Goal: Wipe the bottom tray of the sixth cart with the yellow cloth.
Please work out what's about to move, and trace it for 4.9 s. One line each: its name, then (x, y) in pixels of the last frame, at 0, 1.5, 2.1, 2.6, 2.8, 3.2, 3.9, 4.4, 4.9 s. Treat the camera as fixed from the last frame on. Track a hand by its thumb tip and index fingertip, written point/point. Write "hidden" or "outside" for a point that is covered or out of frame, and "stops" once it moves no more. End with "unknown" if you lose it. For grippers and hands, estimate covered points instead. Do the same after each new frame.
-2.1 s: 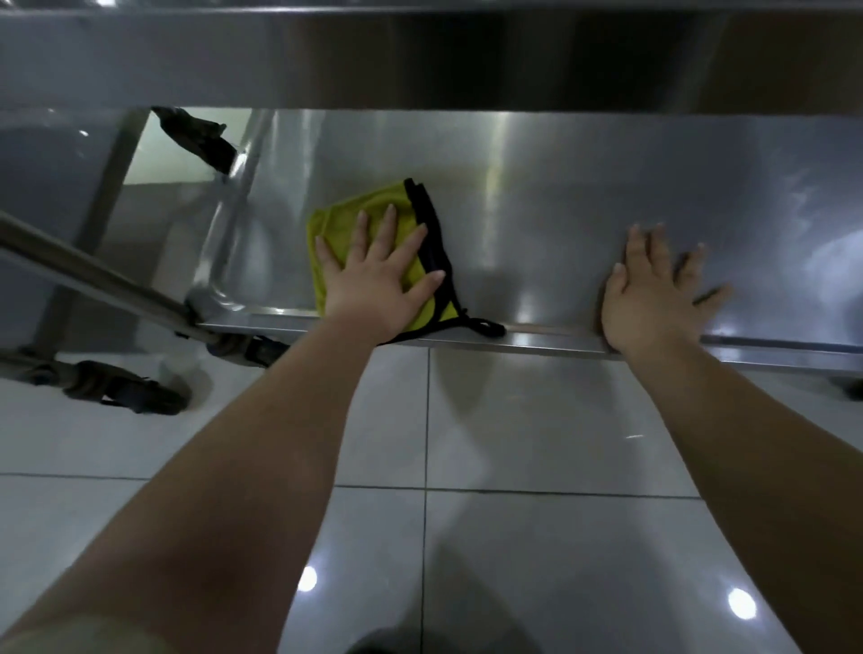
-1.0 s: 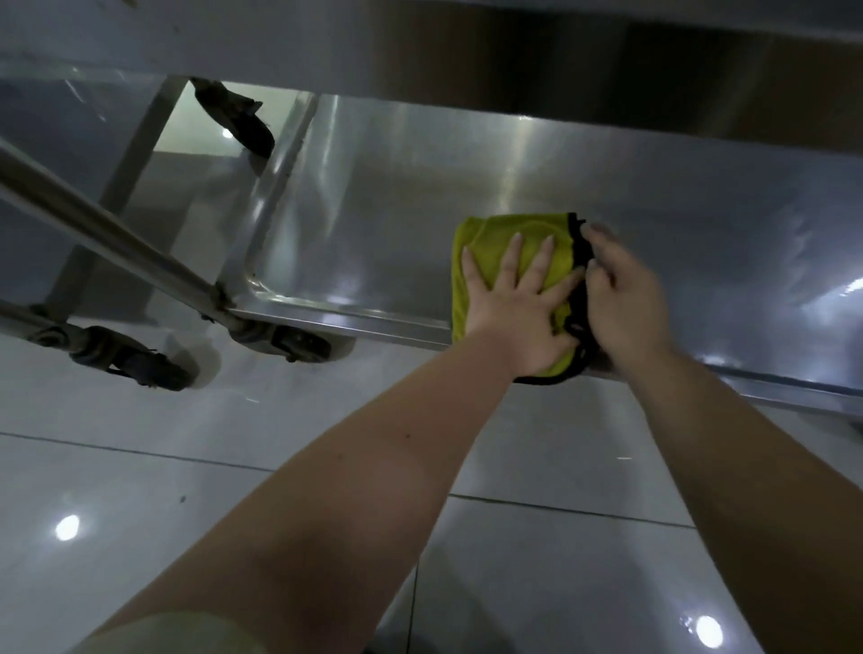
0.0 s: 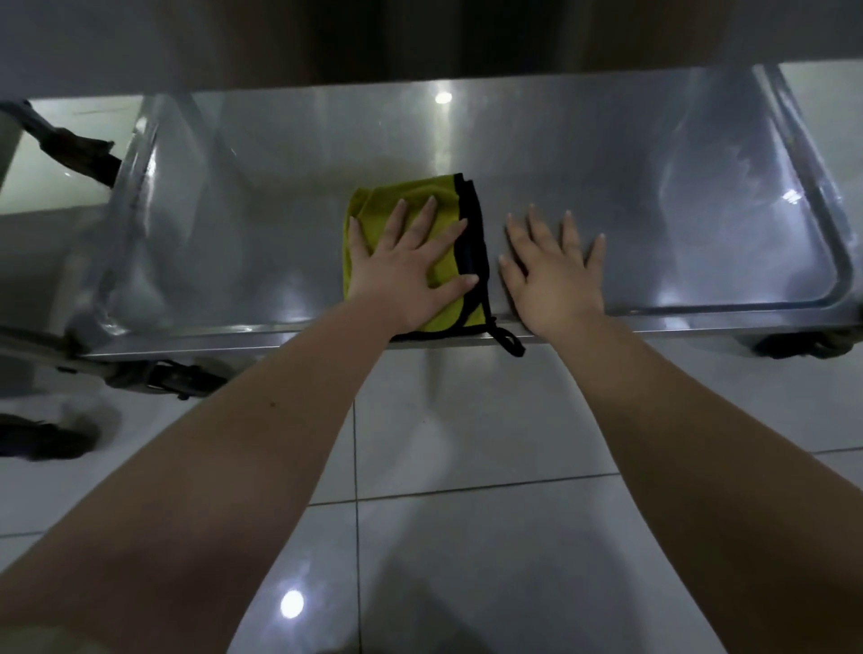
yellow cloth with black trim: (415, 256) (364, 212) (279, 225) (295, 228) (380, 231) (189, 239) (353, 290) (616, 281) (606, 287)
left hand: (475, 273)/(462, 214) (420, 221)/(405, 175) (329, 232)/(315, 185) (349, 226)/(328, 185) (433, 242)/(427, 202) (241, 234)/(221, 198) (416, 305)/(397, 244) (686, 322)/(676, 264) (566, 277)/(536, 214)
right hand: (506, 253)/(512, 214) (501, 259)/(516, 212) (430, 249)/(431, 209) (432, 251)/(434, 211) (447, 254)/(445, 211) (436, 251)/(438, 211) (573, 281)/(566, 246) (699, 254)/(690, 215) (579, 243)/(591, 191)

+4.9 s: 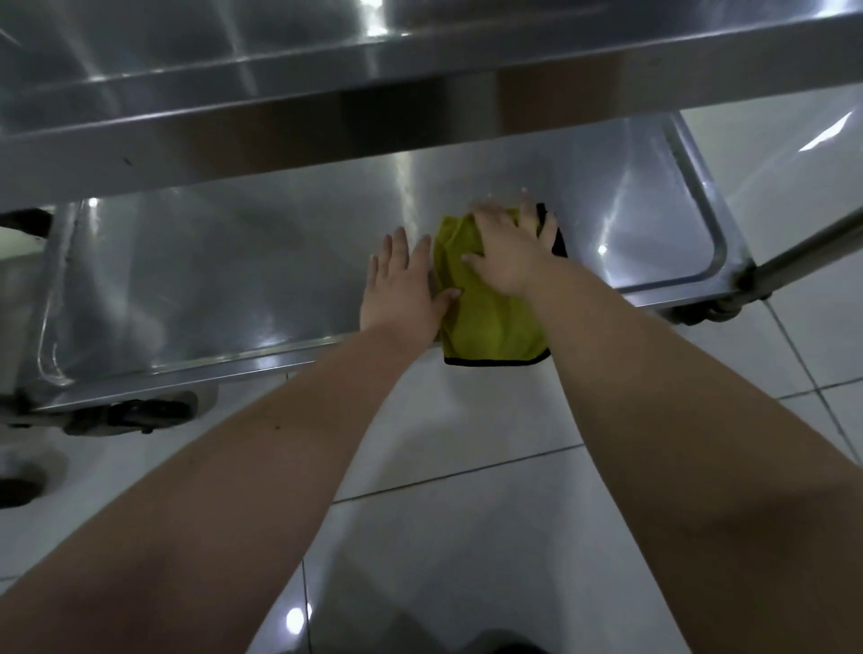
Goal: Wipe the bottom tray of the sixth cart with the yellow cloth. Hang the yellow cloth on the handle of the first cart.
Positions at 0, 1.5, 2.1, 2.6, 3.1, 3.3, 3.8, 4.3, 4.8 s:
yellow cloth with black trim: (496, 287) (404, 328) hidden hidden hidden hidden hidden hidden hidden
left hand: (452, 284)/(420, 230) (338, 320)/(343, 301) unknown
right hand: (465, 251)/(473, 203) (474, 391)/(445, 320) unknown

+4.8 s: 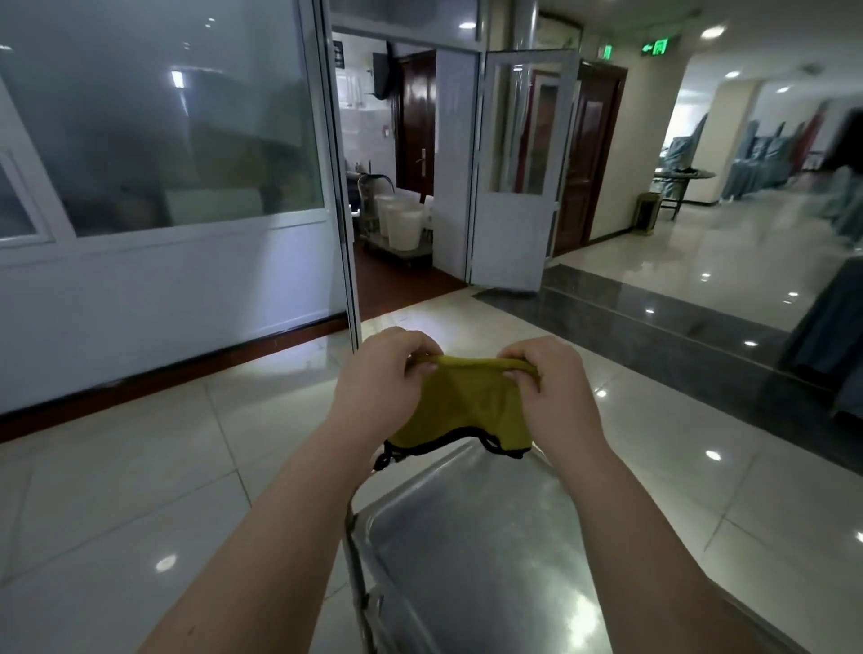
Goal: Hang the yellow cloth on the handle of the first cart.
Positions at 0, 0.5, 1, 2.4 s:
yellow cloth with black trim: (467, 402) (471, 427) (425, 426) (445, 423)
left hand: (430, 359)/(440, 353) (454, 412)/(459, 408) (392, 423)/(399, 417) (435, 415)/(450, 407)
right hand: (514, 368)/(496, 361) (513, 415)/(498, 408) (437, 408)/(444, 395) (460, 442)/(468, 444)

